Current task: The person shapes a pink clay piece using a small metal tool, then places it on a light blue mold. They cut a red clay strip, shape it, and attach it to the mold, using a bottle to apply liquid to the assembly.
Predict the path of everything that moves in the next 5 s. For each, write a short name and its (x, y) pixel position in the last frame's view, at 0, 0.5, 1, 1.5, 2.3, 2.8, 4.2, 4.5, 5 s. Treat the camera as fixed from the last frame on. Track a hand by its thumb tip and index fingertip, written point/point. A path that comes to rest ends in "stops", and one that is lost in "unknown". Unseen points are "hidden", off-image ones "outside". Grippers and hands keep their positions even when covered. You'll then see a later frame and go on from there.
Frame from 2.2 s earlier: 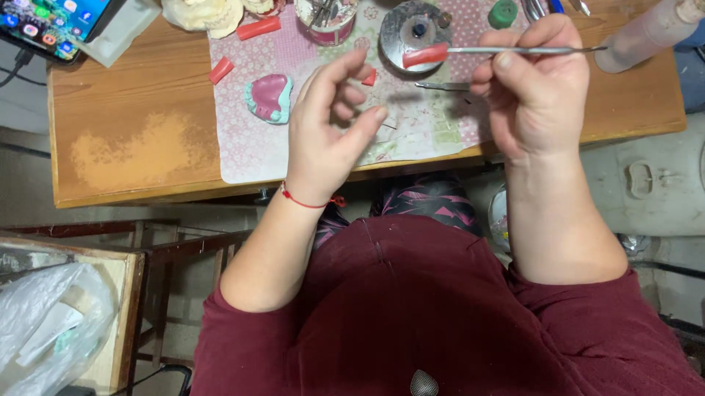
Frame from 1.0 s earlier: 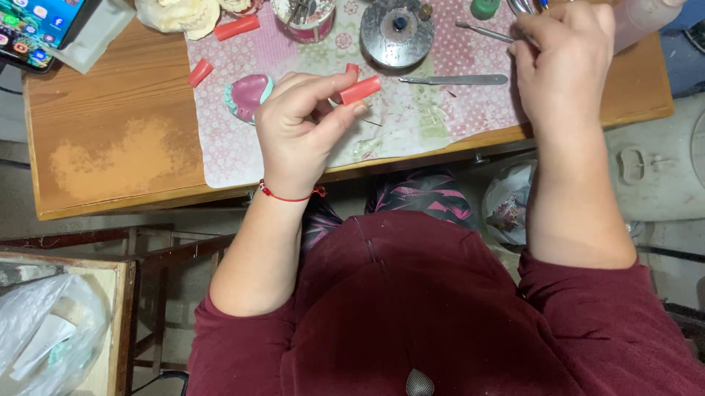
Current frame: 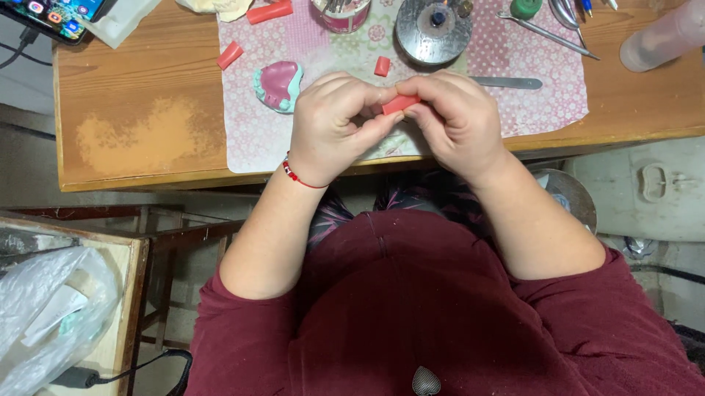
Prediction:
long red wax roll: (400, 103) (400, 102) (404, 98) (402, 96) (400, 111) (406, 102) (447, 8) (450, 11) (350, 87)
light blue dental mold with pink plate: (278, 86) (278, 86) (278, 86) (278, 86) (278, 86) (278, 86) (279, 88) (313, 105) (320, 117)
left hand: (403, 109)/(391, 103) (405, 108)/(395, 99) (408, 103)/(397, 95) (401, 101)/(397, 89) (409, 114)/(400, 103) (408, 113)/(396, 92) (292, 117)/(274, 94) (322, 132)/(307, 120) (338, 147)/(288, 107)
right hand: (404, 105)/(401, 89) (406, 103)/(399, 90) (411, 95)/(402, 92) (411, 100)/(413, 78) (411, 118)/(411, 95) (417, 107)/(420, 86) (448, 20)/(458, 2) (450, 22)/(461, 4) (356, 90)/(359, 77)

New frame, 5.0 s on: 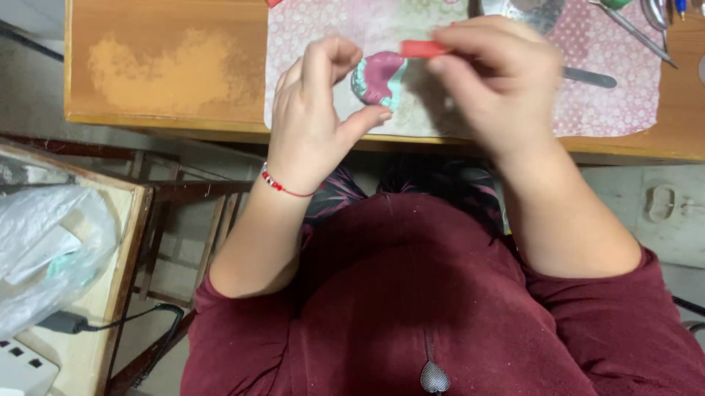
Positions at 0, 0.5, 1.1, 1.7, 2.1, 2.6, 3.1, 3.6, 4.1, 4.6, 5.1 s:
long red wax roll: (424, 48) (387, 54) (387, 54) (383, 55) (385, 53) (385, 54) (385, 52) (378, 53) (379, 55) (371, 38) hidden
short red wax piece: (453, 31) (453, 31) (453, 31) (453, 31) (453, 31) (453, 31) (453, 31) (453, 31) (453, 31) (462, 32) (480, 77)
light blue dental mold with pink plate: (379, 79) (375, 84) (373, 84) (380, 89) (383, 92) (382, 91) (387, 89) (383, 86) (377, 79) (384, 57) hidden
left hand: (391, 116)/(349, 60) (389, 115)/(382, 51) (385, 114)/(384, 55) (378, 61)/(367, 54) (368, 60)/(363, 55) (390, 69)/(364, 52) (383, 59)/(368, 56) (368, 59)/(357, 58) (373, 125)/outside (406, 98)/outside (497, 80)/(488, 61)
right hand: (432, 53)/(436, 39) (397, 61)/(395, 50) (399, 66)/(391, 55) (390, 65)/(391, 52) (390, 62)/(386, 54) (393, 62)/(392, 51) (400, 59)/(388, 50) (401, 61)/(394, 50) (479, 34)/(478, 24) (463, 41)/(470, 31) (497, 64)/(480, 64)

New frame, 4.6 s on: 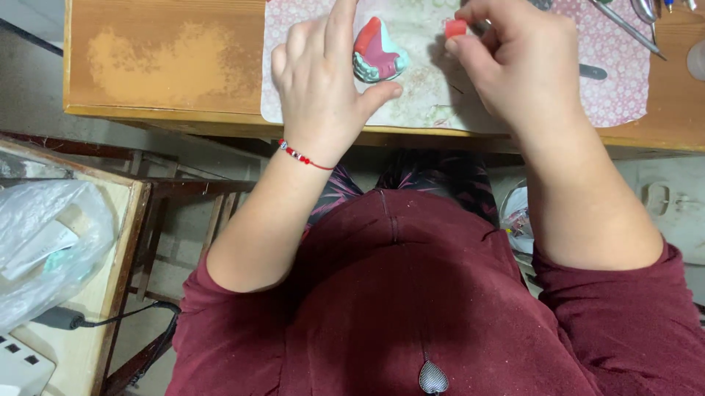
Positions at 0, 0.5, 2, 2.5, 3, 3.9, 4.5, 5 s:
long red wax roll: (367, 34) hidden hidden (418, 24) stops
short red wax piece: (455, 29) (472, 70) (483, 34) (510, 51) (511, 66) (506, 32) outside outside
double-ended metal sculpting tool: (624, 25) (624, 25) (619, 27) (668, 63) (681, 69) (641, 37) outside outside
light blue dental mold with pink plate: (379, 53) hidden hidden (419, 41) stops
left hand: (401, 94)/outside (487, 71)/(479, 53) (489, 55)/(493, 14) (517, 69)/(521, 31) (511, 87)/(520, 48) (483, 88)/outside (437, 42)/outside (443, 46)/(440, 12)
right hand: (456, 37)/(463, 28) (488, 58)/(473, 59) (637, 41)/(640, 39) (618, 63)/(617, 58) (654, 57)/(643, 66) (606, 29)/(601, 39) outside outside/(629, 4)

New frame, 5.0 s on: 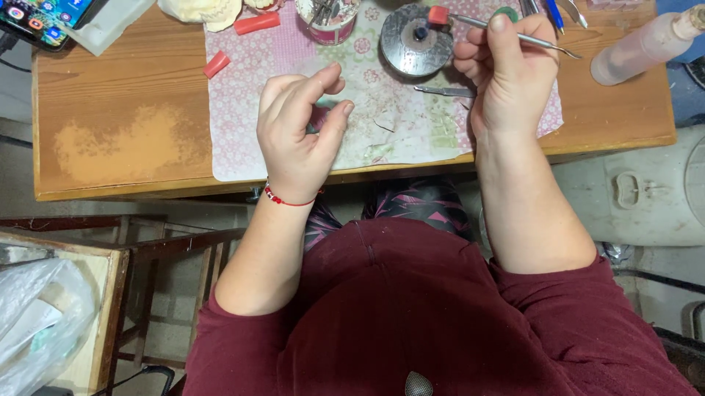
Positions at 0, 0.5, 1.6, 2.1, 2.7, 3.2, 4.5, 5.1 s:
short red wax piece: (437, 15) (427, 35) (379, 87) (366, 88) (384, 119) (400, 132) (399, 123) (400, 104)
double-ended metal sculpting tool: (511, 34) (508, 50) (466, 70) (523, 60) stops
left hand: (348, 98)/(336, 73) (345, 100)/(339, 74) (394, 99)/(385, 72) (382, 94)/(371, 76) (392, 116)/(390, 106) (405, 130)/(391, 133) (402, 130)/(385, 133) (406, 110)/(398, 97)
right hand: (499, 15)/(507, 39) (493, 39)/(492, 46) (451, 68)/(445, 67) (515, 68)/(525, 60) (389, 118)/(379, 118) (412, 127)/(398, 134) (409, 118)/(394, 127) (411, 117)/(410, 84)

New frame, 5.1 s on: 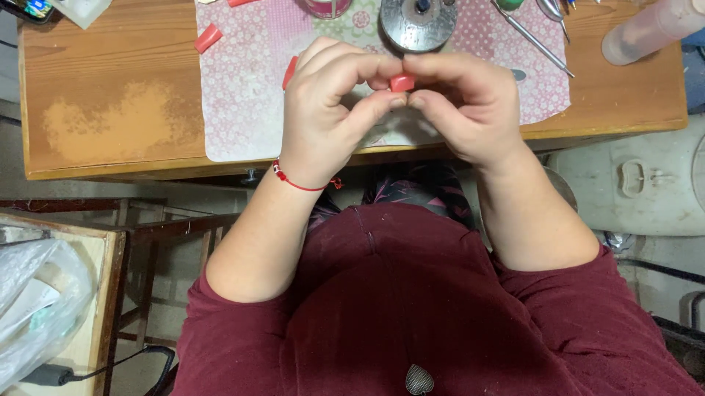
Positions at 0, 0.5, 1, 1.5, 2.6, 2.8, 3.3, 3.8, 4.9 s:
short red wax piece: (402, 82) (406, 94) (404, 95) (405, 92) (403, 96) (404, 94) (405, 88) (398, 103) (404, 82)
left hand: (408, 88)/(399, 74) (409, 104)/(397, 90) (405, 107)/(395, 94) (401, 110)/(394, 64) (413, 101)/(401, 89) (415, 99)/(399, 88) (421, 94)/(407, 78) (407, 94)/(384, 109) (404, 96)/(403, 69)
right hand: (413, 97)/(413, 61) (412, 95)/(412, 80) (409, 95)/(409, 82) (413, 100)/(414, 78) (411, 100)/(410, 79) (413, 99)/(416, 78) (418, 87)/(434, 59) (411, 94)/(439, 74) (409, 91)/(414, 68)

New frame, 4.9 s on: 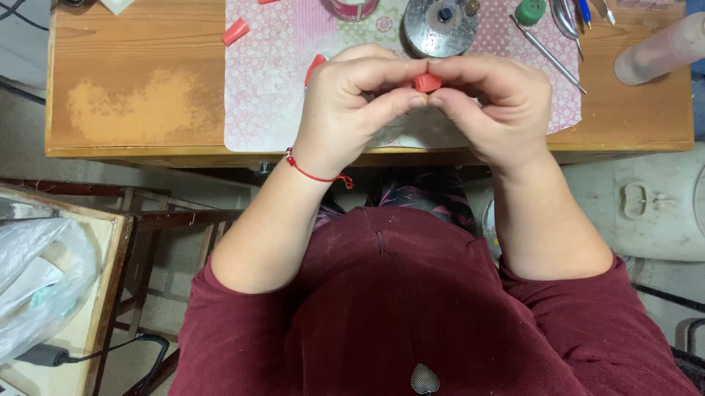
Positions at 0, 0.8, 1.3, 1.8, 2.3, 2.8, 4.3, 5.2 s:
long red wax roll: (314, 69) (314, 69) (314, 69) (308, 68) (307, 70) (308, 69) (309, 68) (303, 43)
short red wax piece: (426, 82) (427, 109) (457, 2) (398, 47) (340, 91) (336, 93) (336, 93) (334, 69)
light blue dental mold with pink plate: (321, 82) (321, 82) (321, 82) (314, 82) (301, 87) (302, 87) (304, 86) (328, 50)
left hand: (426, 96)/(427, 70) (425, 122)/(432, 104) (320, 126)/(289, 47) (325, 119)/(300, 24) (326, 117)/(303, 60) (328, 115)/(299, 59) (321, 111)/(301, 59) (326, 94)/(305, 23)
right hand: (430, 92)/(436, 70) (431, 114)/(431, 94) (451, 13)/(457, 2) (458, 11)/(476, 25) (346, 96)/(343, 79) (340, 94)/(336, 89) (335, 94)/(335, 86) (686, 56)/outside

